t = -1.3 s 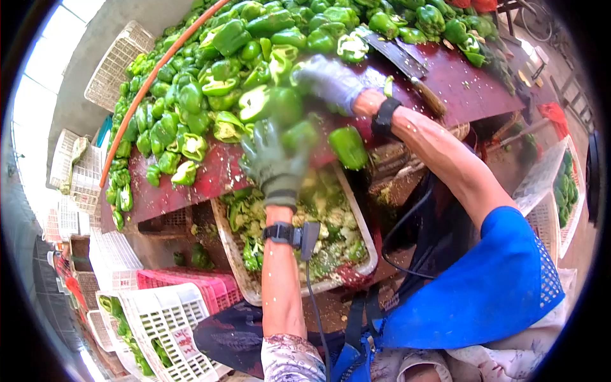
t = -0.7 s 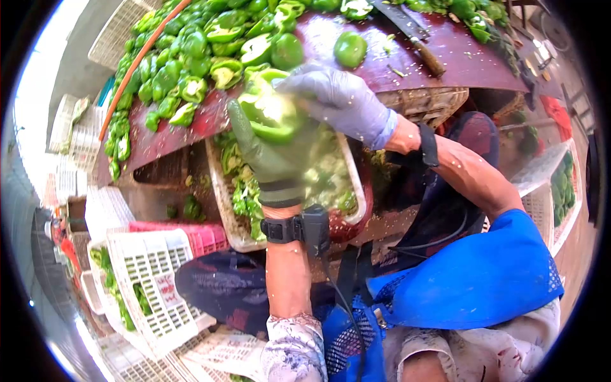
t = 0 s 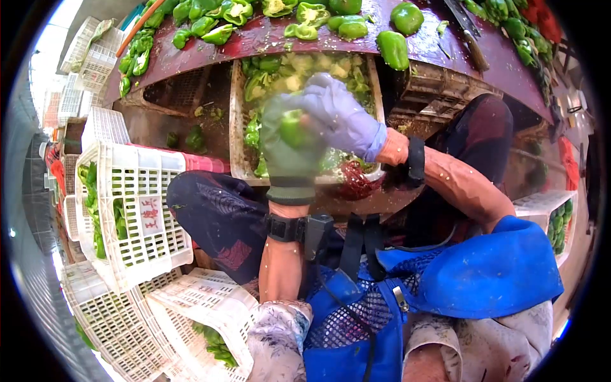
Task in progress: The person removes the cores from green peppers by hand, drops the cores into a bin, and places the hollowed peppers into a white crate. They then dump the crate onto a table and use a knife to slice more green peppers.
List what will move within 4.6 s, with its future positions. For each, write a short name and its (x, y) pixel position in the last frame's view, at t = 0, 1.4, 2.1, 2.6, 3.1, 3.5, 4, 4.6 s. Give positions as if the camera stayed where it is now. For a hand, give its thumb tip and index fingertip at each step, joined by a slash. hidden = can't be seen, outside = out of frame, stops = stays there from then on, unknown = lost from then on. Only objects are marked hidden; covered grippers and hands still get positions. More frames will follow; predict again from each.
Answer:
large green bell pepper: (295, 128) (288, 140) (291, 132) (291, 144) (311, 131) (314, 145) (309, 140) (311, 117)
left hand: (280, 104)/(291, 96) (277, 119)/(272, 106) (294, 118)/(287, 104) (286, 128)/(288, 117) (302, 122)/(305, 108) (306, 124)/(310, 108) (280, 124)/(294, 100) (320, 123)/(300, 92)
right hand: (298, 117)/(291, 102) (290, 137)/(302, 136) (309, 148)/(310, 145) (307, 155)/(298, 145) (306, 154)/(312, 154) (311, 146)/(320, 158) (316, 120)/(316, 129) (328, 135)/(325, 138)

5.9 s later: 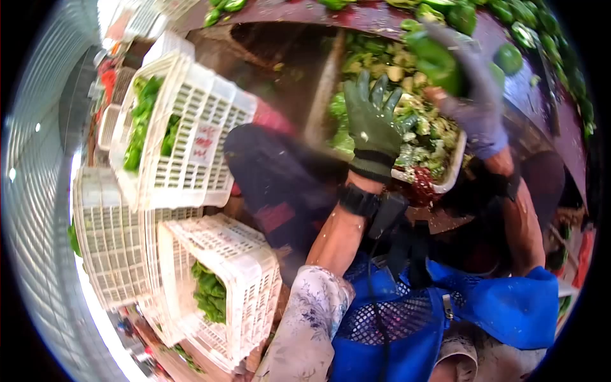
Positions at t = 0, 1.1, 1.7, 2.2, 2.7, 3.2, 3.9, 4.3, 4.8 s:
blocky green bell pepper: (495, 76) (503, 68) (448, 100) (445, 110) (431, 119) (427, 133) (436, 93) hidden hidden
round green bell pepper: (508, 59) (508, 59) (508, 59) (508, 59) (508, 59) (508, 59) (508, 59) (505, 54) (453, 76)
left hand: (385, 87)/(384, 62) (382, 43)/(385, 35) (409, 103)/(421, 98) (434, 97)/(438, 81) (426, 99)/(423, 82) (424, 110)/(428, 95) (417, 72)/(411, 53) (151, 58)/(133, 48) (435, 92)/(434, 68)
right hand: (429, 82)/(436, 28) (489, 64)/(488, 51) (435, 122)/(439, 96) (428, 95)/(422, 91) (417, 126)/(419, 116) (409, 139)/(412, 128) (425, 119)/(424, 124) (503, 56)/(507, 36) (476, 71)/(463, 49)

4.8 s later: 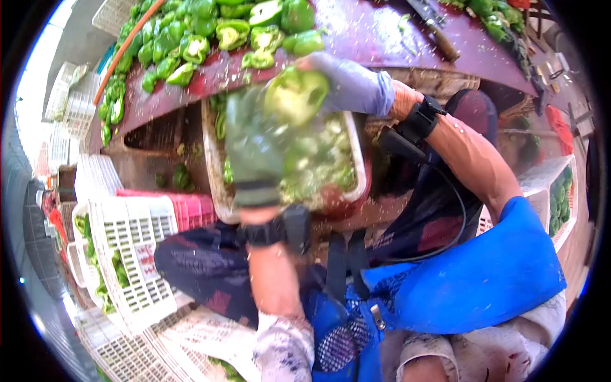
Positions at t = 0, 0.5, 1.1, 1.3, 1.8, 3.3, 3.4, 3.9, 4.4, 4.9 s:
round green bell pepper: (296, 95) (261, 139) (272, 151) (271, 151) (246, 159) (268, 168) (269, 168) (271, 150) (248, 142) (240, 155)
cleaver with wooden handle: (430, 21) (430, 21) (430, 21) (430, 21) (430, 21) (418, 36) (424, 34) (420, 39) (262, 198) (377, 25)
left hand: (275, 133)/(264, 108) (280, 161)/(274, 140) (277, 170)/(284, 154) (263, 143)/(272, 127) (205, 162)/(220, 133) (247, 157)/(259, 144) (257, 172)/(264, 158) (275, 176)/(250, 156) (281, 177)/(243, 149) (262, 157)/(230, 126)
right hand: (302, 82)/(286, 64) (278, 154)/(258, 128) (262, 154)/(261, 142) (261, 142)/(261, 138) (265, 100)/(254, 91) (411, 13)/(420, 7) (415, 18)/(420, 10) (406, 7)/outside (327, 167)/(292, 158) (369, 44)/(369, 23)

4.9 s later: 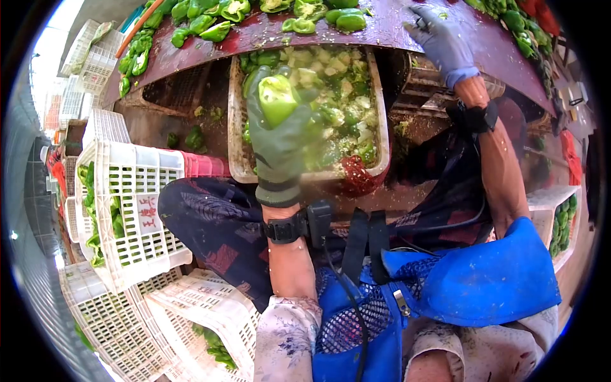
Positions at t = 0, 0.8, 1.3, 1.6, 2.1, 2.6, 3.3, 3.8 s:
round green bell pepper: (278, 100) (306, 102) (316, 64) (293, 96) (192, 140) hidden hidden hidden
left hand: (303, 103)/(273, 70) (271, 89)/(310, 74) (279, 87)/(312, 71) (226, 119)/(250, 90) (182, 139)/(196, 109) (51, 262)/(53, 257) (88, 229)/(88, 229) (114, 229)/(106, 239)
right hand: (412, 28)/(413, 10) (314, 110)/(299, 80) (301, 84)/(300, 43) (287, 116)/(280, 72) (198, 167)/(155, 131) (288, 112)/(263, 99) (300, 116)/(274, 109) (276, 132)/(259, 132)

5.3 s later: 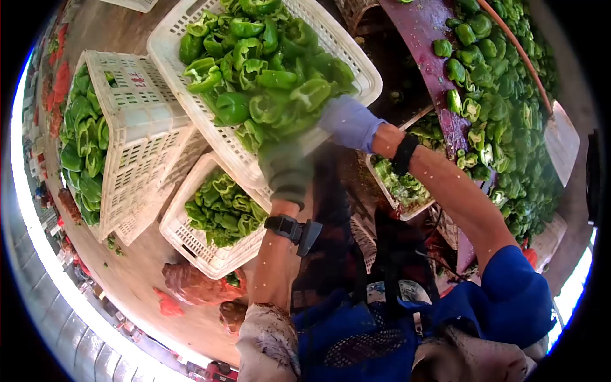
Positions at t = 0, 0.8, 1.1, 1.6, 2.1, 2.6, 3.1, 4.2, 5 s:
white plastic crate of hollowed peppers: (264, 81) (260, 66) (262, 68) (258, 75) (266, 73) (284, 76) (297, 82) (305, 77) (306, 76)
left hand: (309, 149)/(298, 145) (318, 143)/(312, 133) (313, 155)/(310, 148) (314, 180)/(310, 170) (293, 194)/(289, 183) (306, 193)/(303, 181) (335, 194)/(333, 182) (361, 178)/(359, 169) (239, 97)/(228, 97)
right hand: (334, 122)/(334, 123) (347, 119)/(352, 122) (341, 140)/(346, 140) (338, 119)/(339, 105) (341, 64)/(345, 67) (360, 68)/(367, 70) (361, 54)/(372, 54) (382, 50)/(390, 48) (387, 60)/(391, 56)

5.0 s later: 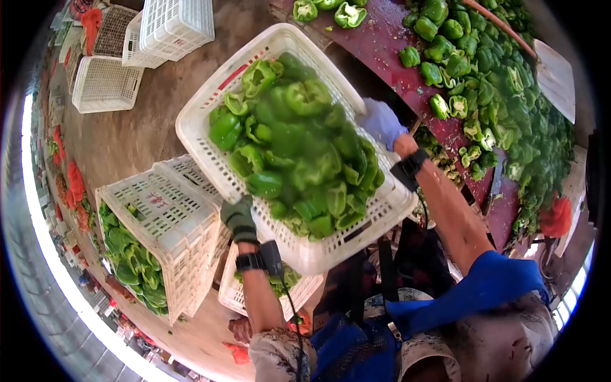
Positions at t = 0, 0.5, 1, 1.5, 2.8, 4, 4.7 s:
cut green pepper piece: (472, 129) (472, 129) (472, 129) (472, 129) (472, 129) (465, 146) (441, 214)
white plastic crate of hollowed peppers: (294, 151) (261, 148) (274, 154) (264, 156) (300, 147) (301, 169) (301, 169)
left hand: (246, 195)/(237, 196) (206, 170)/(199, 170) (218, 190)/(205, 189) (206, 191)/(194, 195) (337, 187)/(323, 172) (468, 148)/(469, 144) (452, 216)/(459, 209)
right hand: (356, 117)/(360, 108) (324, 146)/(330, 140) (348, 143)/(351, 136) (334, 152)/(338, 147) (494, 170)/(498, 168) (490, 199)/(493, 193) (438, 222)/(442, 215)

